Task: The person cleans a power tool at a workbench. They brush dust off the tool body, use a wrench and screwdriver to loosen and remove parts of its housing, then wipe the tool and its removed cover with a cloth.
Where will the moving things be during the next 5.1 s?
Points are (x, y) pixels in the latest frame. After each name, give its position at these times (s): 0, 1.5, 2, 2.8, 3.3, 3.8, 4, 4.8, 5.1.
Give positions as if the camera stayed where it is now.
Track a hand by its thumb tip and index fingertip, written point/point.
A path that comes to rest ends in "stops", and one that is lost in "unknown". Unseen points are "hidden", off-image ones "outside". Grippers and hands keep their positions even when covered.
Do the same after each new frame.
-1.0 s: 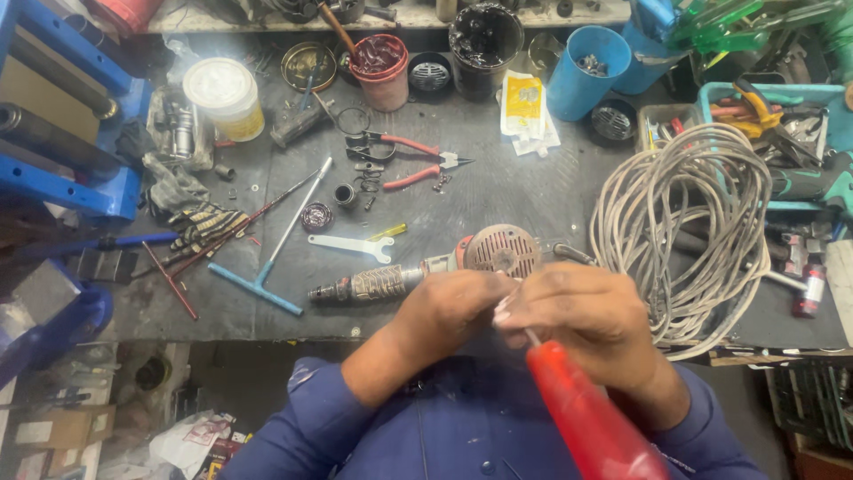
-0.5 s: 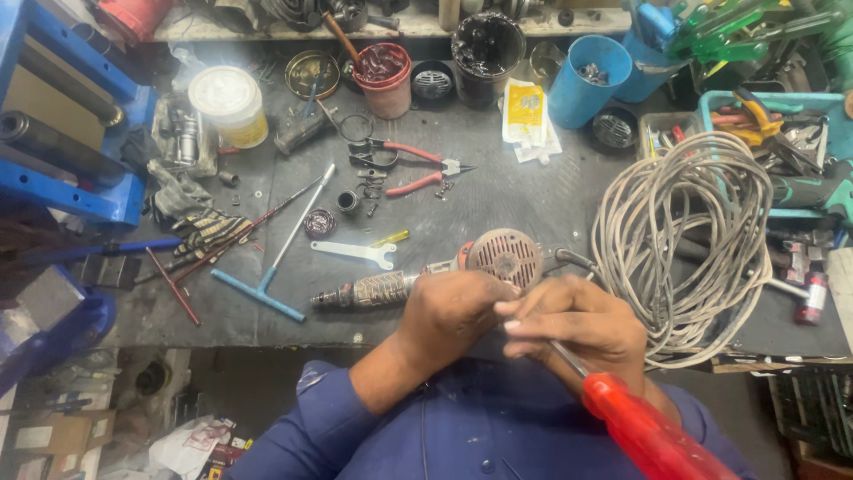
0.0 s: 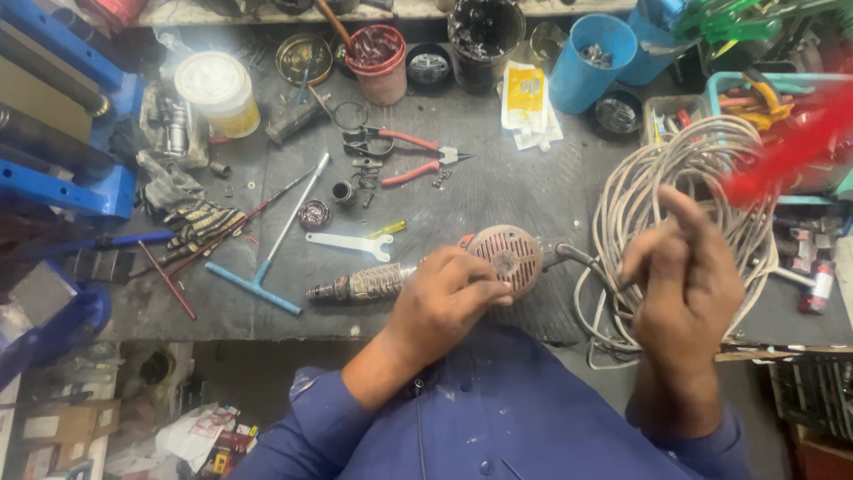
red-handled screwdriver: (753, 183) (558, 219) (582, 197) (539, 225) (551, 217) stops
red power tool: (456, 267) (461, 269) (466, 284) (484, 269) (493, 272) stops
round vented metal cover: (505, 260) (509, 268) (508, 273) (253, 264) (249, 246) (244, 254) (244, 254) (243, 250) (247, 235)
left hand: (508, 299)/(500, 286) (458, 168)/(463, 180) (506, 321)/(497, 218) (236, 246)/(231, 274) (245, 249)/(249, 237) (366, 208)/(366, 211) (365, 198)/(363, 200) (249, 271)/(234, 256) (256, 258)/(244, 251)
right hand: (641, 240)/(639, 200) (534, 302)/(575, 273) (582, 238)/(590, 237) (568, 249)/(579, 262) (577, 243)/(586, 253) (578, 238)/(583, 254) (588, 239)/(583, 248) (581, 242)/(584, 242) (581, 242)/(577, 240)

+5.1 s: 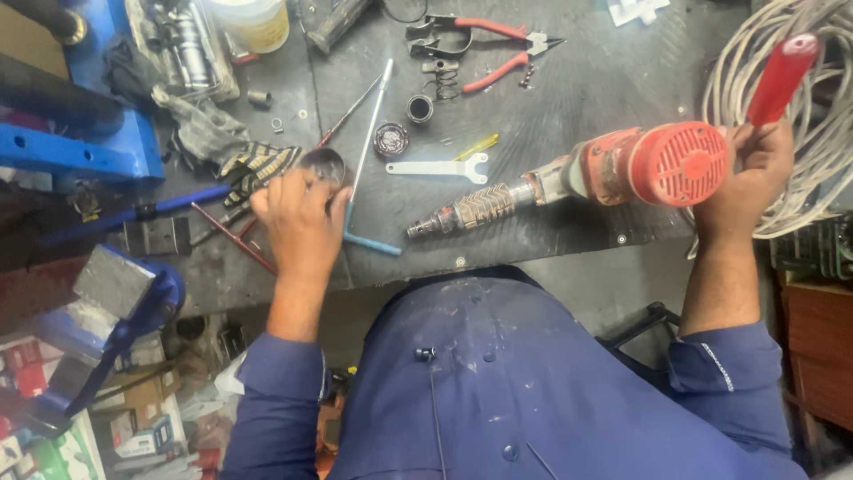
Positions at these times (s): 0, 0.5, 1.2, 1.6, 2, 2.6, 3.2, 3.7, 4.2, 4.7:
red-handled screwdriver: (768, 107) (802, 176) (748, 108) (695, 47) (701, 54) stops
red power tool: (597, 171) (599, 200) (581, 148) (574, 141) (581, 138) stops
round vented metal cover: (320, 171) (322, 66) stops
striped cloth: (257, 167) (257, 167) (257, 167) (257, 167) (257, 167) (277, 176) (471, 239) (546, 229) (453, 220) (491, 222)
left hand: (349, 196)/(336, 190) (377, 117)/(374, 98) (498, 241)/(487, 204) (459, 240)/(456, 214) (312, 229)/(362, 196) (263, 164)/(248, 179) (387, 266)/(421, 152) (548, 265)/(560, 207) (409, 207)/(474, 163) (409, 203)/(407, 184)
right hand: (734, 127)/(733, 125) (754, 205)/(746, 209) (753, 118)/(760, 116) (713, 86)/(728, 63) (605, 143)/(630, 108) (543, 201)/(570, 158) (545, 207)/(476, 168) (621, 263)/(561, 174) (507, 252)/(518, 215) (604, 236)/(606, 226)

